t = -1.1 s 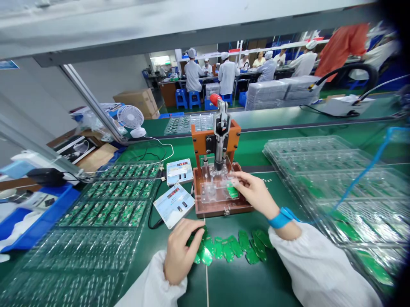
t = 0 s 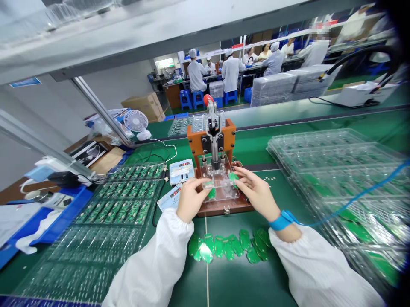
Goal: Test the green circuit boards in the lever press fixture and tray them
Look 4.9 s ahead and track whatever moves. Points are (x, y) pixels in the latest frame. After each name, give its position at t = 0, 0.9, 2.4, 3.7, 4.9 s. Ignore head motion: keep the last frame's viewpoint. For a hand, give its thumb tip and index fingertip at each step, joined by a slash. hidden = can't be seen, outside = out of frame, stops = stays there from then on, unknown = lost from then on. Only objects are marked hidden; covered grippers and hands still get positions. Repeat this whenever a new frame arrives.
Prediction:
red-handled press lever: (208, 101) (208, 101) (208, 101) (212, 151) (216, 150)
green circuit board: (234, 177) (241, 179) (222, 190) (222, 190) hidden
left hand: (208, 188)/(211, 181) (210, 190)/(211, 182) (227, 235)/(235, 227) (229, 232)/(236, 227) (182, 199)/(182, 177)
right hand: (235, 181)/(233, 168) (235, 181)/(236, 170) (232, 118)/(233, 108) (219, 174)/(204, 167) (220, 176)/(211, 162)

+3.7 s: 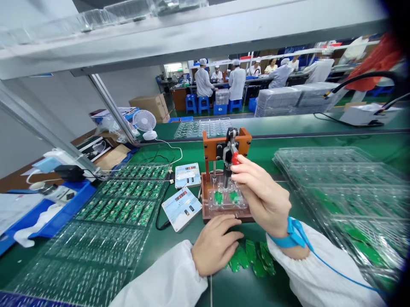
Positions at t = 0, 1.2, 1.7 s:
left hand: (236, 242)/(244, 237) (187, 203)/(188, 180) (190, 210)/(192, 180)
right hand: (238, 182)/(228, 175) (238, 184)/(239, 170) (239, 185)/(237, 171)

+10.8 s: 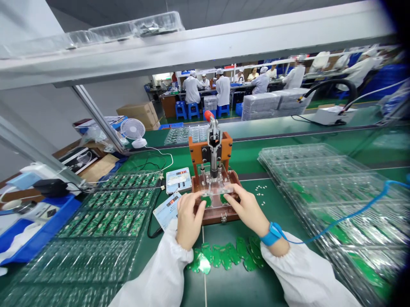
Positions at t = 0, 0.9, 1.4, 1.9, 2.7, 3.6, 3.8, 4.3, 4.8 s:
green circuit board: (224, 199) (281, 191) (288, 172) (288, 171) hidden hidden hidden hidden hidden
green circuit board: hidden hidden hidden hidden (191, 255) (205, 205) (209, 201) stops
green circuit board: hidden hidden hidden hidden (262, 245) (230, 201) (224, 198) stops
right hand: (226, 195)/(223, 190) (287, 189)/(282, 187) (283, 165)/(284, 165) (285, 156)/(293, 162) (267, 254)/(254, 233) (231, 208)/(229, 201) (222, 202)/(218, 191) (222, 203)/(219, 194) (223, 203)/(221, 197)

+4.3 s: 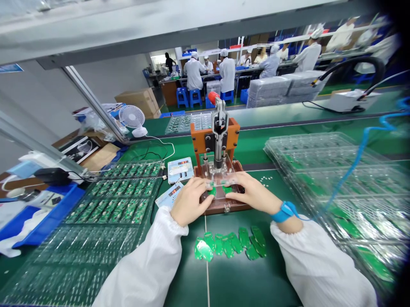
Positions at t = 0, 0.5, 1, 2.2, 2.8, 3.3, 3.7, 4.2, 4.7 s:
red-handled press lever: (213, 97) (213, 97) (213, 97) (236, 151) (224, 155) (227, 160) stops
left hand: (212, 195)/(213, 192) (212, 200)/(214, 200) (234, 230)/(239, 220) (235, 230)/(239, 224) (237, 230)/(239, 223) (237, 229)/(240, 223) (212, 206)/(204, 212) (185, 205)/(185, 175) (182, 205)/(182, 175)
right hand: (226, 194)/(223, 185) (227, 194)/(224, 188) (244, 141)/(241, 132) (224, 154)/(217, 147) (218, 174)/(215, 164) (226, 174)/(219, 158) stops

